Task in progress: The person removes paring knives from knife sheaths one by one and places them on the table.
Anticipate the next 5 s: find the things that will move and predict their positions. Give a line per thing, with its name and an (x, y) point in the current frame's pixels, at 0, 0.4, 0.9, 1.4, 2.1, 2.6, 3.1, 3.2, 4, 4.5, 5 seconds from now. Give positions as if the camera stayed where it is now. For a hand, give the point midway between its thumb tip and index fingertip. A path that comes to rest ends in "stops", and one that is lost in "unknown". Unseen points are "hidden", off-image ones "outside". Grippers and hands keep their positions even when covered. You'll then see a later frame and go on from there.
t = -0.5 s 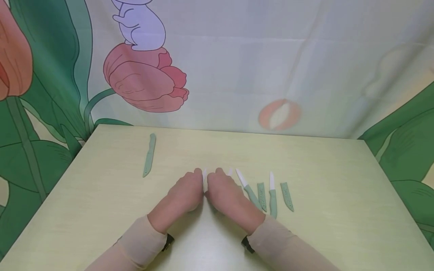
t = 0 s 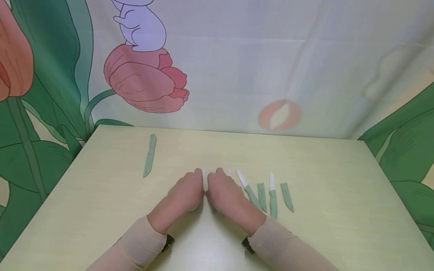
green paring knife with white blade: (151, 154) (151, 154) (151, 154) (151, 154) (151, 154) (150, 153) (149, 152) (149, 152) (155, 155) (165, 163) (168, 165)
green knife sheath: (148, 166) (148, 166) (148, 166) (148, 166) (148, 166) (148, 166) (148, 164) (148, 164) (159, 167) (170, 173) (173, 174)
left hand: (197, 178) (196, 178) (194, 173) (189, 165) (173, 150) (159, 140) (155, 139) (155, 139) (157, 142) (160, 148) (162, 150)
right hand: (208, 184) (209, 182) (211, 178) (213, 174) (215, 174) (214, 174) (211, 174) (210, 174) (199, 169) (182, 174) (180, 177)

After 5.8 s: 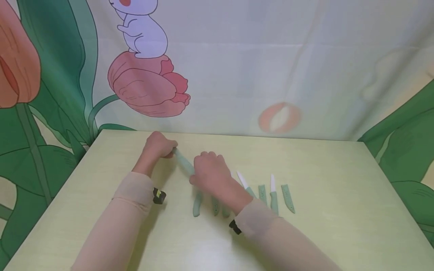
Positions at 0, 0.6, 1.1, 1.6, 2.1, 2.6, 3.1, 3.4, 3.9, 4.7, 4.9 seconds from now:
green paring knife with white blade: (183, 161) (201, 155) (214, 159) (224, 163) (231, 163) (234, 164) (233, 163) (234, 161) (232, 162) (230, 167) (229, 168)
green knife sheath: (190, 169) (211, 163) (226, 165) (237, 167) (245, 166) (248, 165) (248, 164) (248, 163) (248, 164) (245, 167) (245, 167)
left hand: (172, 144) (182, 138) (190, 141) (202, 150) (208, 155) (212, 157) (212, 155) (211, 152) (216, 151) (220, 166) (219, 166)
right hand: (196, 173) (214, 166) (227, 167) (238, 168) (246, 165) (246, 163) (244, 163) (245, 163) (244, 164) (241, 167) (241, 168)

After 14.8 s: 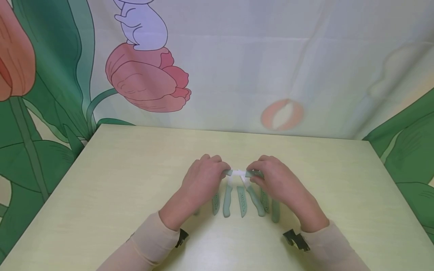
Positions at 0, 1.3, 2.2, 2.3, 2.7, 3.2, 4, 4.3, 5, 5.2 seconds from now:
green paring knife with white blade: (230, 172) (225, 169) (215, 163) (212, 162) (199, 161) (185, 161) (173, 171) (172, 177) (175, 185) (174, 186)
green knife sheath: (260, 175) (264, 172) (264, 171) (263, 171) (248, 171) (224, 171) (191, 182) (186, 190) (186, 196) (185, 196)
left hand: (221, 169) (217, 167) (207, 161) (205, 161) (194, 160) (181, 161) (170, 170) (169, 172) (173, 178) (173, 178)
right hand: (241, 172) (245, 170) (246, 168) (245, 167) (233, 166) (212, 163) (186, 171) (184, 174) (185, 181) (186, 182)

